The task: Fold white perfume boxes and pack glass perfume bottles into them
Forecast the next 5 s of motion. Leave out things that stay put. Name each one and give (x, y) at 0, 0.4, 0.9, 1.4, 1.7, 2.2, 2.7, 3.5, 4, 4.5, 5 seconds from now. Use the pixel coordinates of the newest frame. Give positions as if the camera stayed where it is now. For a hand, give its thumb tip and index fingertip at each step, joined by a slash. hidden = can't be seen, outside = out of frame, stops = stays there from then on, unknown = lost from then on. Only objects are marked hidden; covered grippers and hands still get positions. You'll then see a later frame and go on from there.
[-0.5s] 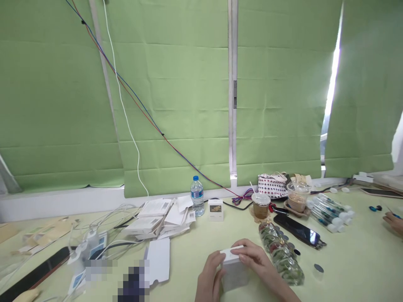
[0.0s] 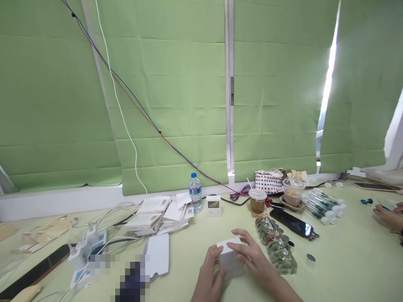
white perfume box with amber picture: (231, 258) (233, 255) (230, 269) (225, 258) (225, 255) (215, 229) (213, 210) stops
white cardboard box insert: hidden hidden hidden hidden hidden hidden (183, 203) (180, 206) (190, 222) (208, 262) (208, 262)
left hand: (224, 268)/(225, 250) (234, 299)/(213, 235) (235, 287)/(215, 236) (231, 292)/(228, 246) (219, 266)/(212, 234) (209, 259)/(200, 235) (199, 263)/(206, 245) (218, 267)/(213, 252) (216, 266)/(213, 250) (202, 265)/(199, 253) (201, 268)/(199, 256)
right hand: (238, 256)/(227, 247) (235, 255)/(234, 237) (232, 256)/(226, 249) (229, 264)/(226, 236) (234, 256)/(230, 231) (226, 233)/(219, 219) (221, 215)/(217, 206) (189, 206)/(184, 204) (205, 229)/(199, 222) (182, 220)/(180, 209) (155, 217)/(160, 195)

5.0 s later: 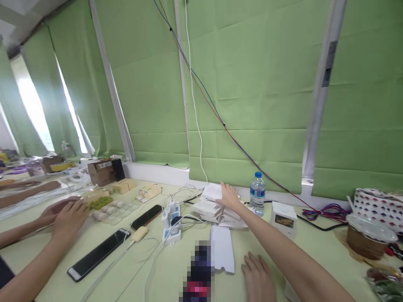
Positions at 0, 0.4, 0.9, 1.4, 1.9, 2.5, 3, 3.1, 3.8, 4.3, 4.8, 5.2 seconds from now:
white perfume box with green flower picture: (213, 191) (241, 211) (300, 260) (262, 239) (272, 246) (293, 262) (290, 265) (290, 265) (293, 275) (312, 290) (308, 290) (300, 279)
white cardboard box insert: (292, 291) (292, 291) (325, 298) outside (375, 280) (385, 291) stops
left hand: (263, 272)/(259, 257) (271, 270)/(269, 253) (298, 296)/(282, 246) (256, 236)/(249, 228) (254, 236)/(247, 223) (267, 244)/(256, 227) (287, 280)/(286, 242) (281, 276)/(287, 243) (287, 282)/(304, 261) outside/(294, 247) outside/(302, 263) (296, 295)/(300, 262)
right hand: (217, 201)/(221, 182) (260, 211)/(247, 211) (330, 257)/(302, 261) (336, 262)/(324, 259) (329, 274)/(316, 250) (326, 276)/(327, 260) (311, 285)/(303, 267) (313, 281)/(305, 264) (323, 279)/(313, 254) (340, 272)/(317, 271) (324, 288)/(305, 262) (325, 290)/(310, 244)

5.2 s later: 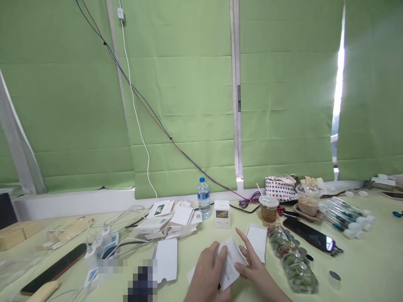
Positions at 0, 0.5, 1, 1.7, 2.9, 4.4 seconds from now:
white perfume box with green flower picture: (227, 263) (225, 266) (221, 266) (214, 256) (216, 243) (227, 253)
left hand: (226, 279)/(227, 248) (223, 280)/(228, 247) (228, 273)/(233, 259) (221, 262)/(231, 252) (232, 276)/(238, 273) (221, 262)/(219, 243)
right hand: (238, 261)/(237, 231) (243, 271)/(226, 242) (238, 256)/(228, 239) (239, 261)/(226, 244) (245, 247)/(232, 259) (239, 259)/(235, 237)

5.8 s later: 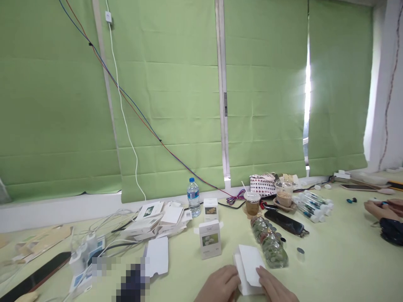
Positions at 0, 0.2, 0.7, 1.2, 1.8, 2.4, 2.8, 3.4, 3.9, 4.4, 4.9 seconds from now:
white cardboard box insert: (250, 268) (249, 260) (247, 244) stops
round glass perfume bottle: (276, 258) (276, 258) (276, 258) (276, 258) (276, 256) (265, 275) (255, 273) (255, 274) (254, 274) (255, 273) (260, 288)
silver perfume cap: (300, 253) (300, 253) (300, 253) (300, 253) (300, 253) (300, 253) (301, 250) (292, 263) (293, 263) (296, 261) (296, 261)
small silver sprayer piece: hidden hidden hidden hidden hidden hidden hidden hidden (288, 276) (285, 279) (260, 263)
left hand: (234, 286)/(244, 282) (234, 289)/(246, 273) (231, 281)/(237, 284) (234, 284)/(236, 293) (233, 287)/(235, 296) (250, 287)/(254, 266) (251, 282)/(249, 256) (250, 278)/(247, 260) (249, 277)/(249, 261) (251, 282)/(250, 260) (260, 284)/(260, 268)

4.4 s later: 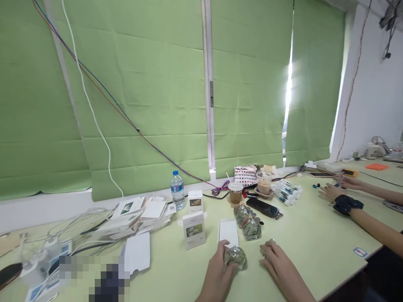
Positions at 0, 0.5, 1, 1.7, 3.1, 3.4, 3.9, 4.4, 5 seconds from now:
round glass perfume bottle: (236, 258) (240, 271) (239, 274) (238, 270) (238, 267) (239, 267) (238, 266) stops
silver perfume cap: (272, 242) (272, 242) (272, 242) (272, 242) (272, 242) (270, 245) (241, 244) (237, 251) (234, 254)
small silver sprayer piece: (262, 259) (241, 249) (240, 250) (238, 246) (238, 256) (238, 256) (238, 258) hidden hidden
left hand: (232, 266)/(232, 247) (240, 267)/(240, 253) (240, 265)/(240, 254) (240, 266)/(240, 251) (239, 275)/(233, 249) (236, 277)/(238, 253) (238, 275)/(232, 246) (243, 277)/(237, 253) (242, 275)/(236, 255)
right hand: (264, 257)/(260, 252) (245, 241)/(243, 241) (241, 243)/(240, 246) (239, 243)/(239, 245) (272, 240)/(270, 232) (267, 246)/(263, 241) (247, 244)/(240, 235) (242, 250)/(235, 244) (240, 255)/(232, 248)

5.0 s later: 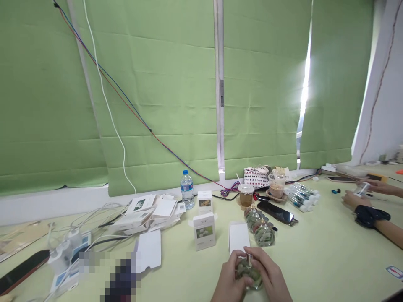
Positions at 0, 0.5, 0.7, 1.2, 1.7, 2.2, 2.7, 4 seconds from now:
white perfume box with green flower picture: (205, 232) (205, 232) (204, 231) (216, 240) (218, 244) (218, 247) (203, 235) (203, 234)
white cardboard box insert: (239, 237) (239, 237) (239, 237) (239, 237) (239, 237) (239, 237) (239, 237) (245, 253)
round glass perfume bottle: (249, 273) (253, 273) (246, 261) (231, 205) (218, 232) (218, 232) (262, 242) hidden
silver perfume cap: (249, 259) (257, 250) (250, 240) (240, 198) (223, 224) (225, 226) hidden hidden
left hand: (256, 281)/(248, 259) (217, 244)/(211, 234) (196, 231)/(183, 221) (201, 244)/(207, 230) (202, 245)/(205, 229) (204, 244)/(205, 231) (196, 234)/(189, 220) (242, 272)/(229, 231)
right hand: (253, 260)/(244, 252) (258, 262)/(254, 240) (253, 248)/(250, 233) (236, 205)/(243, 194) (224, 235)/(220, 225) (226, 234)/(222, 224) (266, 241)/(261, 226) (252, 249)/(244, 234)

